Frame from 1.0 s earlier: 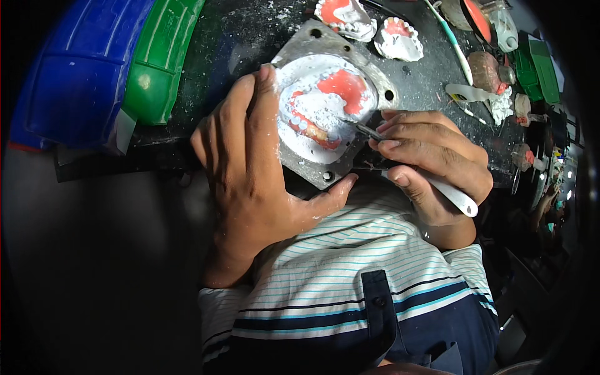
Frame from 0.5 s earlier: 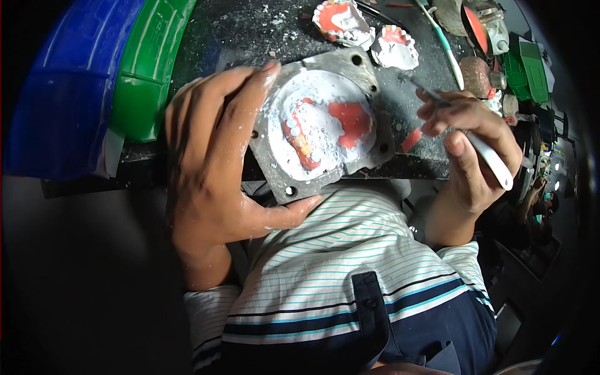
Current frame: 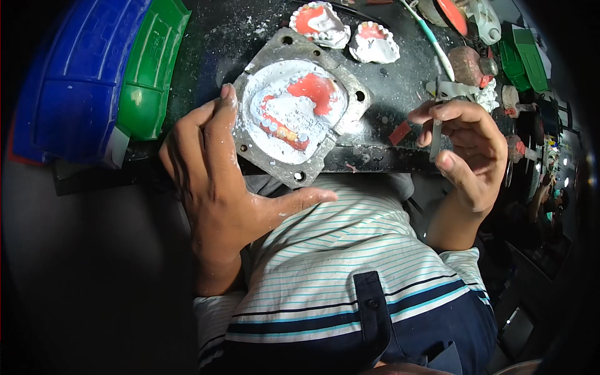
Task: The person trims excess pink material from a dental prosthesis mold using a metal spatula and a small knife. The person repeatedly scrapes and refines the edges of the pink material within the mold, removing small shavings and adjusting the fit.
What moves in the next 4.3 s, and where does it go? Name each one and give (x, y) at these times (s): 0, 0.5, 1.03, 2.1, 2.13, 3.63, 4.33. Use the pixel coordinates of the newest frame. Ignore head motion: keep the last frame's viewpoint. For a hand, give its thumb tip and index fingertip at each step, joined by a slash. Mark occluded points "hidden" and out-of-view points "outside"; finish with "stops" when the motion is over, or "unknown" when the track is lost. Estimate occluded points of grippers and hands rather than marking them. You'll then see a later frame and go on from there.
small metal scalpel knife: (437, 129) (423, 116) (419, 123) (364, 120) (362, 121) (346, 139) (346, 139)
left hand: (321, 195)/(234, 95) (313, 203)/(234, 93) (335, 196)/(264, 86) (317, 163)/(310, 45) (313, 164)/(306, 45) (321, 149)/(288, 52) unknown
right hand: (438, 162)/(435, 105) (420, 132)/(428, 123) (412, 134)/(426, 118) (370, 123)/(376, 106) (368, 126)/(374, 109) (344, 143)/(361, 131) (346, 145)/(360, 129)

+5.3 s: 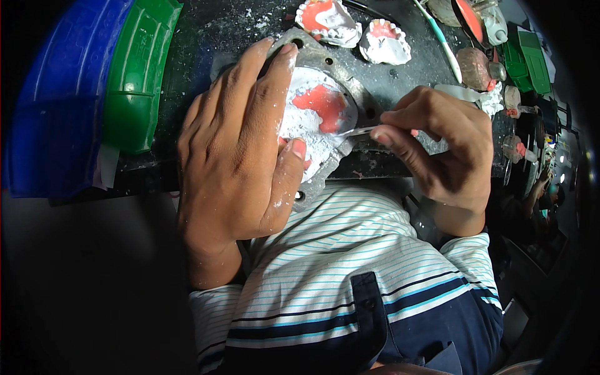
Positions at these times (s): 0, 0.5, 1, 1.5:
metal dental flask with plaster and pink denture: (305, 117) (302, 116) (291, 109) (275, 88)
small metal scalpel knife: (380, 129) (417, 124) (418, 102) (418, 102)
left hand: (290, 138)/(288, 53) (279, 119)/(272, 55) (313, 145)/(239, 71) (303, 120)/(247, 31)
right hand: (378, 136)/(395, 125) (417, 136)/(427, 126) (430, 185)/(433, 183) (454, 155)/(447, 146)

